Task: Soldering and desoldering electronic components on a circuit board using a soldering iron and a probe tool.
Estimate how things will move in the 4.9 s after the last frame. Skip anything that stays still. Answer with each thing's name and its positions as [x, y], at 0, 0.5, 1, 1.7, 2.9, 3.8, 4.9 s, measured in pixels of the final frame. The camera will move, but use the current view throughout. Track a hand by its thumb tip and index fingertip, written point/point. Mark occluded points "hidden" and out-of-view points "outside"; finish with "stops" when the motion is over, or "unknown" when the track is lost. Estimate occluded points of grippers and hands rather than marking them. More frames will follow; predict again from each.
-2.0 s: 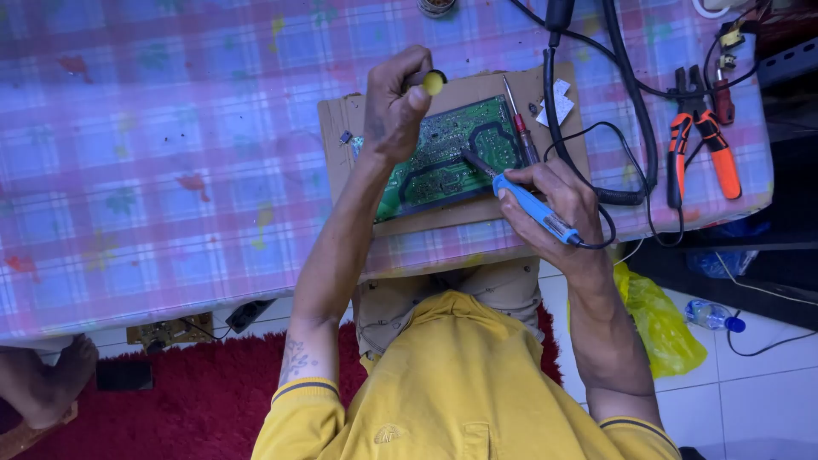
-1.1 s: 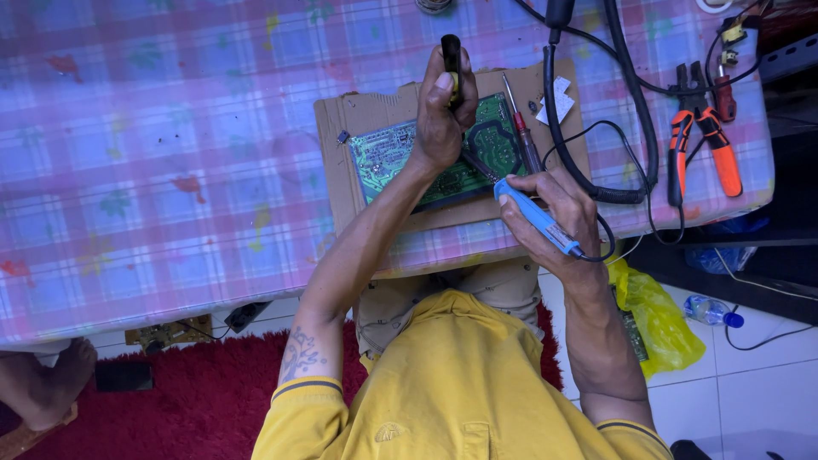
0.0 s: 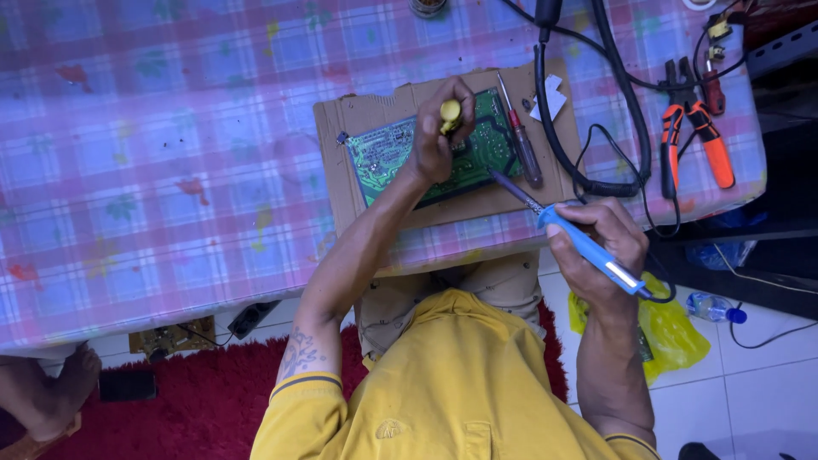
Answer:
blue-handled soldering iron: [567, 231] [518, 217] [506, 229] [499, 226] [497, 230] [491, 227] [491, 226]
black and yellow desoldering pump: [449, 119] [387, 102] [394, 115] stops
left hand: [430, 119]/[467, 122] [437, 117]/[413, 99] [442, 153]/[410, 116] [433, 152]/[422, 112] [430, 149]/[420, 115] [433, 152]/[428, 118] [432, 151]/[429, 116]
right hand: [552, 224]/[561, 211] [507, 215]/[513, 200] [497, 233]/[505, 218] [489, 233]/[497, 218] [486, 236]/[492, 223] [484, 232]/[489, 220] [484, 230]/[486, 218]

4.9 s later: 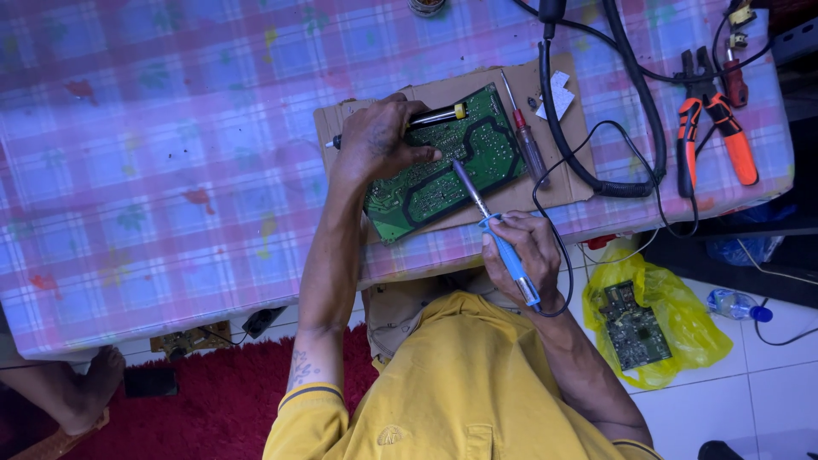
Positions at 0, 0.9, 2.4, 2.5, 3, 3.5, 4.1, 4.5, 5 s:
blue-handled soldering iron: [496, 231] [489, 234] [492, 232] [491, 231] [496, 226] [494, 218] stops
black and yellow desoldering pump: [399, 124] [398, 125] [401, 126] [401, 126] [399, 125] [393, 123] [384, 100] [395, 104] [429, 103]
left hand: [435, 154]/[431, 119] [436, 154]/[428, 120] [437, 151]/[432, 118] [436, 153]/[431, 118] [435, 152]/[428, 118] [438, 150]/[412, 117] [372, 115]/[409, 110] [377, 91]/[408, 109] [420, 90]/[439, 79]
right hand: [488, 235]/[490, 224] [480, 240]/[487, 225] [483, 234]/[486, 219] [484, 233]/[485, 218] [488, 231]/[495, 214] [485, 218]/[486, 197] [488, 213]/[497, 194] stops

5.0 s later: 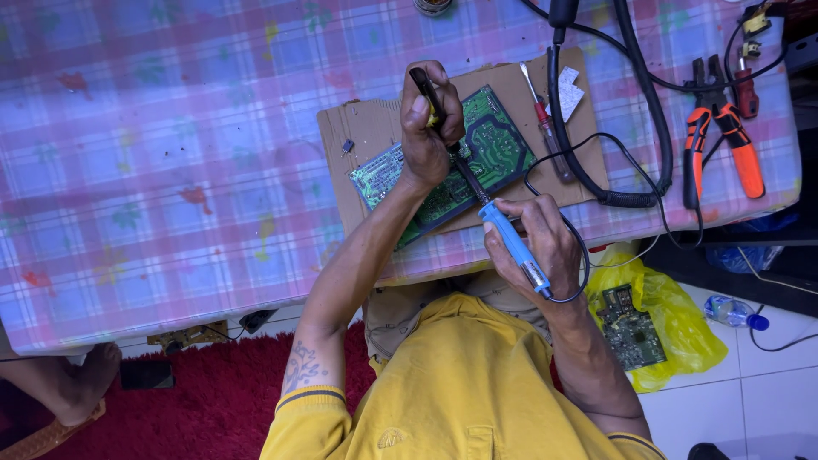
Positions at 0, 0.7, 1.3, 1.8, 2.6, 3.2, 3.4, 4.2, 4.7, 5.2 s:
blue-handled soldering iron: [502, 226] [550, 246] [521, 238] [522, 246] [510, 239] [497, 247] [494, 247] [496, 245] [490, 247] [487, 248]
black and yellow desoldering pump: [436, 111] [415, 124] [394, 103] [412, 119] [409, 119] [414, 120] stops
left hand: [426, 98]/[446, 86] [412, 124]/[433, 112] [435, 107]/[410, 97] [451, 161]/[425, 118] [449, 158]/[429, 118] [450, 160]/[439, 100] [448, 160]/[433, 94] [448, 157]/[433, 90] [448, 157]/[433, 89] [453, 156]/[442, 119]
right hand: [490, 224]/[503, 206] [537, 242]/[549, 226] [509, 237]/[520, 218] [517, 252]/[530, 234] [502, 244]/[514, 226] [489, 253]/[500, 236] [487, 253]/[496, 238] [487, 252]/[501, 234] [482, 253]/[478, 243] [476, 254]/[476, 240]

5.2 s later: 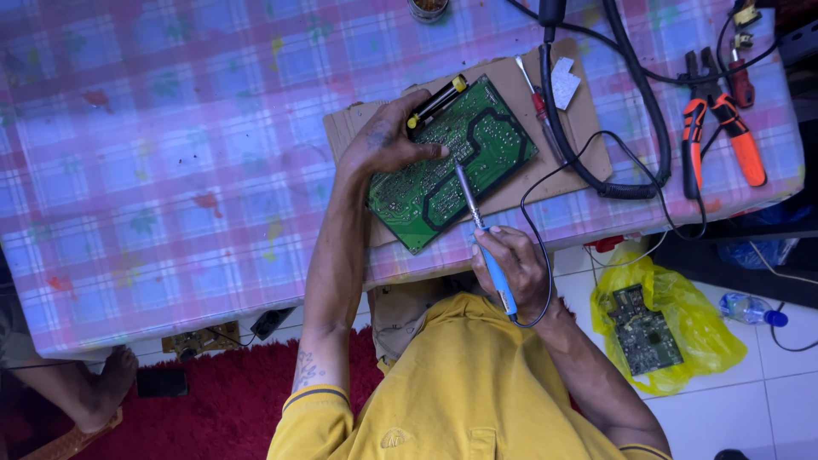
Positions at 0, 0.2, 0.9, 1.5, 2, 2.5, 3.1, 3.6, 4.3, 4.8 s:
black and yellow desoldering pump: [413, 120] [413, 118] [413, 116] [411, 118] [410, 116] [412, 117] [412, 117] [405, 121] [402, 102] [434, 103]
left hand: [449, 150]/[438, 115] [442, 151]/[432, 115] [439, 151]/[431, 110] [436, 151]/[428, 110] [448, 150]/[432, 99] [442, 149]/[430, 111] [437, 152]/[428, 113] [445, 150]/[422, 125] [388, 92]/[417, 97] [427, 93]/[448, 87]
right hand: [475, 246]/[474, 232] [477, 245]/[471, 233] [483, 244]/[468, 233] [475, 238]/[471, 225] [468, 244]/[461, 234] [468, 247]/[459, 235] [476, 235]/[465, 227] [476, 225]/[465, 213] stops

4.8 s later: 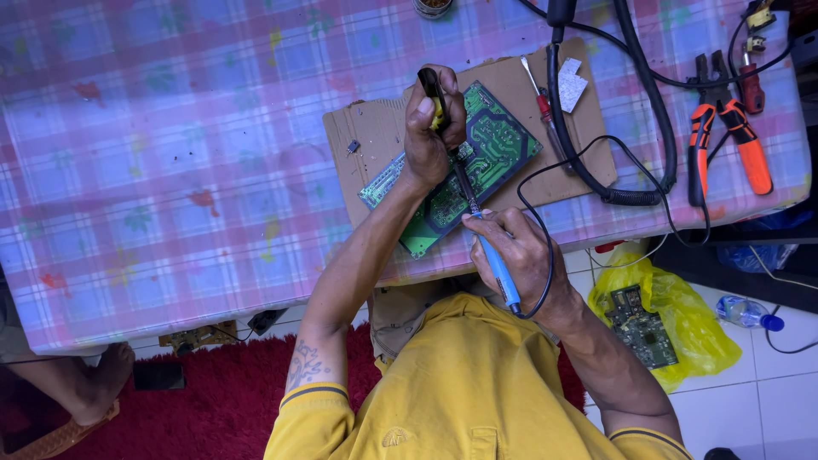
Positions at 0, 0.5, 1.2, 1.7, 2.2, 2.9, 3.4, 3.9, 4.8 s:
blue-handled soldering iron: [486, 233] [540, 264] [574, 266] [547, 222] [539, 227] [536, 72] hidden hidden [534, 229]
black and yellow desoldering pump: [438, 110] [433, 141] [409, 131] [419, 128] [416, 128] [405, 130] stops
left hand: [431, 100]/[453, 93] [411, 161]/[462, 121] [448, 174]/[422, 131] [455, 175]/[441, 106] [452, 172]/[438, 122] [448, 174]/[432, 111] [446, 173]/[434, 117] [439, 167]/[431, 130] [435, 163]/[426, 136]
right hand: [478, 239]/[466, 216] [526, 266]/[524, 245] [566, 268]/[576, 245] [549, 225]/[549, 204] [533, 231]/[539, 212] [522, 67]/[531, 53] unknown

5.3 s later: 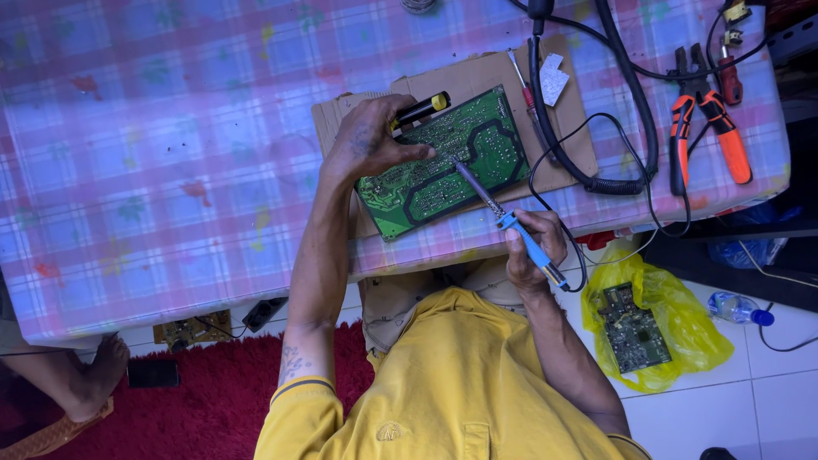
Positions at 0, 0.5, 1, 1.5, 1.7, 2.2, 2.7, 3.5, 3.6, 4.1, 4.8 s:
blue-handled soldering iron: [511, 225] [501, 232] [496, 233] [496, 234] [495, 231] [500, 228] [495, 231] [513, 220] [509, 218] stops
left hand: [429, 150]/[419, 121] [434, 151]/[424, 119] [434, 149]/[424, 115] [431, 148]/[423, 114] [435, 147]/[425, 113] [435, 147]/[425, 112] [432, 145]/[422, 112] [431, 143]/[420, 112] [432, 144]/[421, 114] [434, 141]/[422, 111] [335, 122]/[394, 137]
right hand: [507, 231]/[514, 214] [495, 239]/[503, 226] [486, 241]/[490, 229] [489, 241]/[495, 227] [486, 238]/[489, 228] [491, 235]/[495, 223] [484, 233]/[482, 222] [502, 222]/[503, 206] [500, 224]/[501, 209] [486, 217]/[485, 207] [494, 213]/[491, 194]

